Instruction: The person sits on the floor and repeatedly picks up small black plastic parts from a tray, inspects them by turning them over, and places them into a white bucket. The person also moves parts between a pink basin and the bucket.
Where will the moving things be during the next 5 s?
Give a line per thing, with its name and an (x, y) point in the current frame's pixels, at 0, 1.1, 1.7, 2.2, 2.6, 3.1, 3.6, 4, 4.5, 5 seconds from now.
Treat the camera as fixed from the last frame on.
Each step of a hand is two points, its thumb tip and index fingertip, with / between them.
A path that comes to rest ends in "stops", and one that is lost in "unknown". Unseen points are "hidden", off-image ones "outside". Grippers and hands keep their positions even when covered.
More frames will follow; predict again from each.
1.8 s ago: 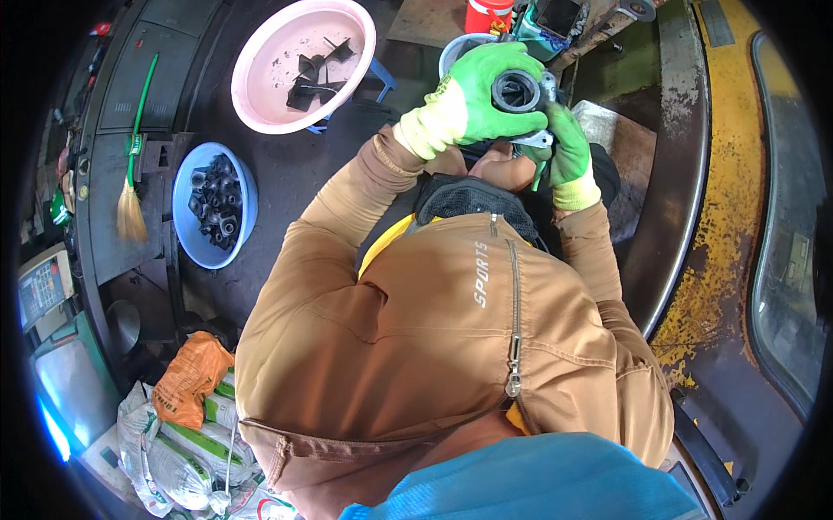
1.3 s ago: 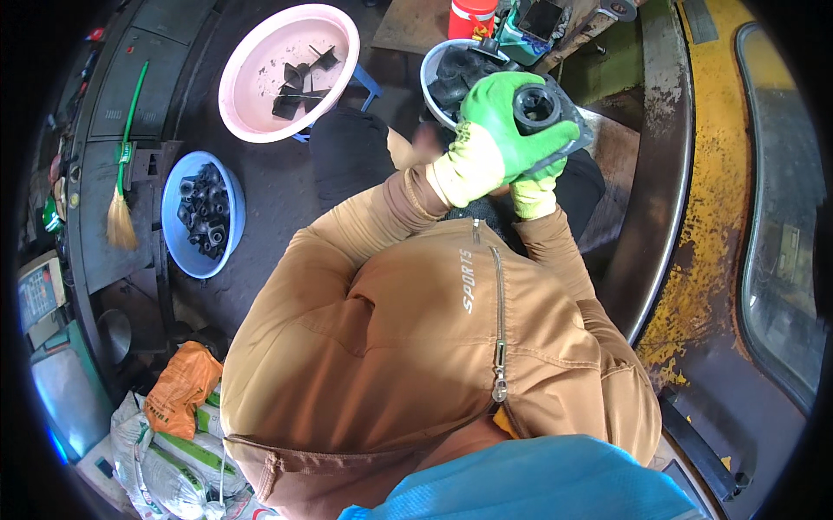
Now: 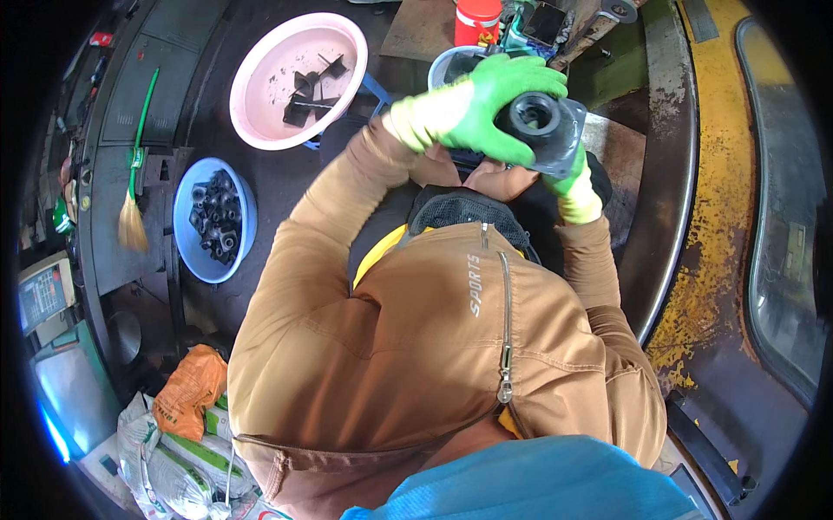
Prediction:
black plastic horn with square flange: (541, 127) (529, 161) (534, 123) (532, 129) (529, 136) (514, 162) (534, 129) (520, 169) (439, 53) (510, 98)
black and green trimming knife: hidden hidden hidden hidden hidden hidden hidden hidden (548, 124) (568, 118)
left hand: (535, 148)/(568, 99) (527, 182)/(550, 158) (551, 147)/(553, 101) (547, 150)/(552, 107) (539, 157)/(551, 124) (509, 182)/(553, 159) (543, 148)/(547, 104) (521, 197)/(552, 165) (463, 64)/(453, 38) (502, 84)/(520, 79)
right hand: (526, 136)/(525, 102) (518, 180)/(508, 139) (508, 137)/(525, 106) (508, 144)/(513, 108) (521, 155)/(514, 109) (507, 166)/(499, 132) (508, 132)/(525, 92) (512, 183)/(498, 143) (556, 98)/(535, 98) (550, 109)/(544, 108)

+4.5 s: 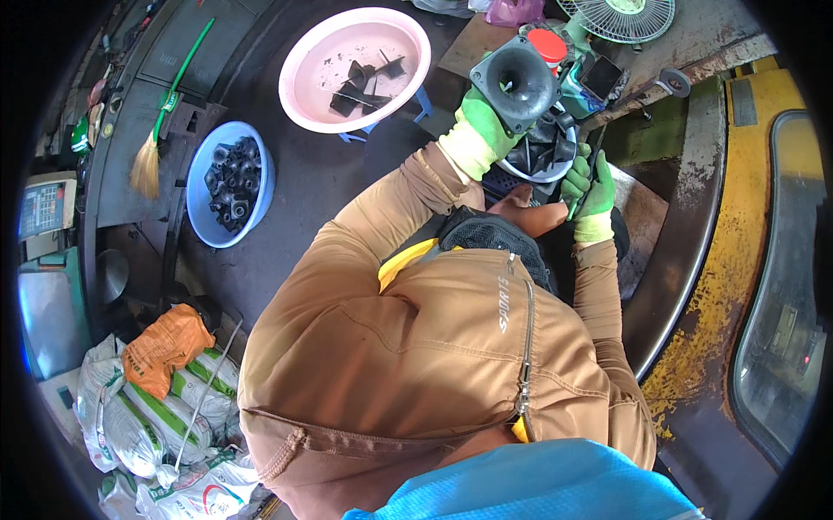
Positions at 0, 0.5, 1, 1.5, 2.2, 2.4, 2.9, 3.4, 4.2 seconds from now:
black plastic horn with square flange: (514, 86) (565, 145) (559, 431) outside hidden hidden hidden hidden hidden
black plastic horn with square flange: hidden hidden hidden hidden hidden hidden hidden (560, 85) (593, 172)
black and green trimming knife: (588, 175) (612, 175) (592, 444) (598, 463) (606, 495) (622, 354) (599, 263) (597, 264) hidden
left hand: (533, 103)/(530, 75) (562, 130)/(577, 129) (503, 119)/(522, 139) (504, 108)/(523, 126) (502, 104)/(524, 114) (479, 93)/(496, 99) (536, 103)/(548, 97) (554, 95)/(555, 90) (598, 200)/(610, 153)
right hand: (601, 153)/(583, 148) (599, 163)/(592, 161) (572, 444)/(581, 434) outside (629, 500)/(638, 475) (658, 339)/(647, 318) (614, 250)/(606, 233) (612, 245)/(606, 233) (597, 197)/(587, 182)

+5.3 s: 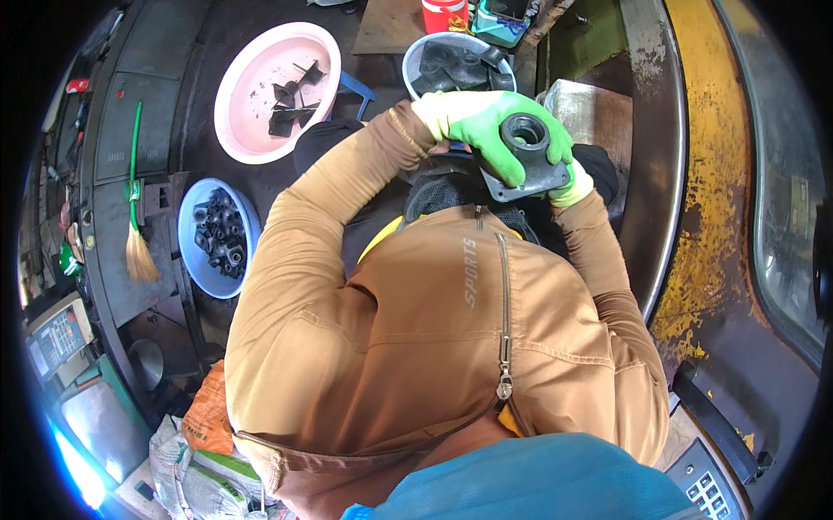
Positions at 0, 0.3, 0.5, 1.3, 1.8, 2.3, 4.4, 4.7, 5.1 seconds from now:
black plastic horn with square flange: (525, 151) (540, 108) (540, 117) (515, 170) (534, 116) (530, 145) (233, 242) hidden hidden
left hand: (518, 179)/(559, 148) (548, 129)/(554, 76) (551, 139)/(551, 90) (508, 191)/(549, 169) (550, 134)/(546, 91) (531, 167)/(551, 136) (251, 234)/(246, 233) (207, 161)/(207, 148) (447, 77)/(453, 52)
right hand: (523, 146)/(507, 118) (521, 112)/(528, 81) (522, 112)/(520, 85) (507, 161)/(503, 130) (536, 106)/(525, 80) (519, 149)/(508, 113) (466, 157)/(459, 148) (539, 112)/(535, 121) (561, 131)/(544, 125)

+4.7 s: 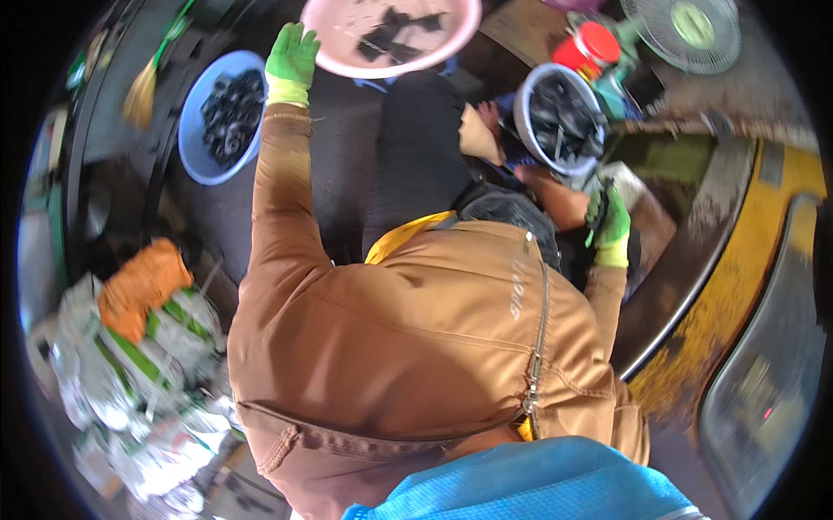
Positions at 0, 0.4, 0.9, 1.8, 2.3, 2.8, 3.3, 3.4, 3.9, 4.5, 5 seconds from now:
black plastic horn with square flange: hidden hidden (567, 112) (603, 131) (647, 154) (641, 188) (626, 215) (621, 221) (635, 191) (631, 205) (619, 217)
black and green trimming knife: (600, 213) (597, 232) (586, 225) (595, 213) hidden hidden hidden hidden hidden hidden hidden
left hand: (287, 34)/(294, 22) (555, 111)/(572, 94) (573, 121)/(563, 101) (614, 108)/(625, 113) (656, 179)/(662, 147) (646, 207)/(661, 170) (614, 240)/(645, 222) (603, 243)/(637, 231) (642, 215)/(653, 176) (630, 225)/(650, 201) (603, 230)/(639, 225)
right hand: (610, 191)/(602, 196) (615, 215)/(603, 201) (605, 195)/(593, 184) (614, 198)/(605, 183) (575, 189)/(625, 153) (645, 188)/(642, 157) (608, 214)/(611, 178) (595, 217)/(601, 184) (620, 187)/(645, 169) (625, 206)/(618, 170) (566, 211)/(591, 169)

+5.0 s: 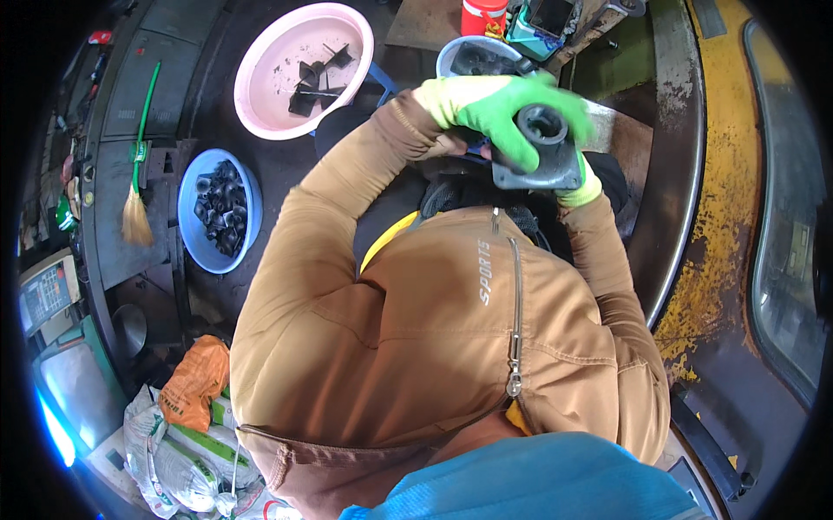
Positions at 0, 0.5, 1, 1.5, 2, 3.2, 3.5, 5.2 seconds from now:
black plastic horn with square flange: (540, 144) (554, 115) (551, 142) (534, 136) (550, 117) (281, 149) (254, 180) (531, 496)
left hand: (526, 165)/(570, 141) (567, 129)/(567, 88) (554, 164)/(576, 133) (531, 163)/(579, 130) (565, 140)/(568, 90) (296, 142)/(289, 139) (274, 167)/(259, 159) (486, 117)/(491, 139)
right hand: (508, 167)/(511, 115) (519, 116)/(528, 95) (529, 160)/(524, 117) (512, 160)/(515, 108) (527, 116)/(532, 89) (519, 135)/(517, 132) (529, 130)/(526, 134) (518, 490)/(522, 492)

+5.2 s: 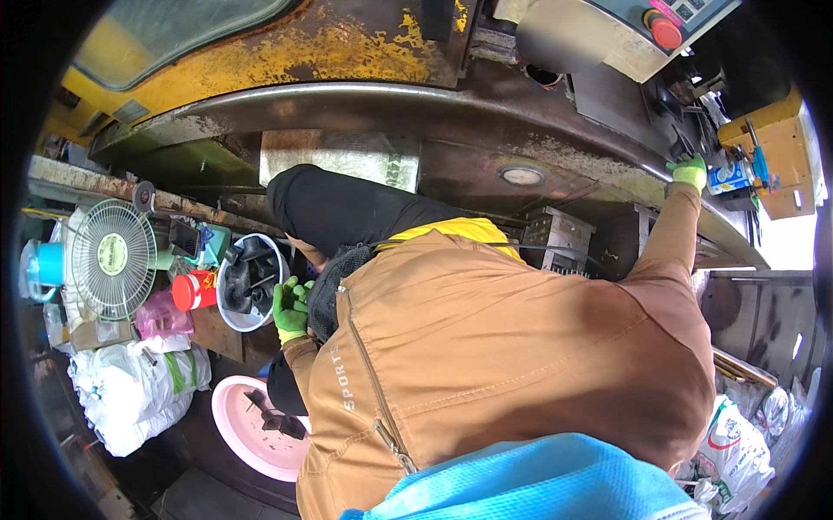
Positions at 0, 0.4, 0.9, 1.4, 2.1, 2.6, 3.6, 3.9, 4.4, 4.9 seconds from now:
black plastic horn with square flange: hidden hidden hidden hidden (224, 299) (233, 300) (257, 266) (265, 269) (240, 262) (248, 266)
black and green trimming knife: hidden hidden (321, 178) (300, 214) (304, 233) (309, 221) hidden hidden hidden hidden
left hand: (274, 289)/(292, 281) (277, 290)/(293, 281) (245, 329)/(247, 318) (244, 264)/(225, 280) (223, 316)/(213, 307) (235, 307)/(225, 295) (270, 253)/(235, 256) (283, 264)/(254, 252) (261, 270)/(222, 251) (262, 256)/(229, 255)
right hand: (679, 166)/(680, 159) (704, 100)/(722, 96) (291, 170)/(288, 182) (281, 209)/(281, 225) (287, 235)/(284, 235) (287, 217)/(291, 224) (255, 273)/(240, 270) (287, 271)/(258, 271) (268, 273)/(249, 266) (274, 286)/(247, 273)

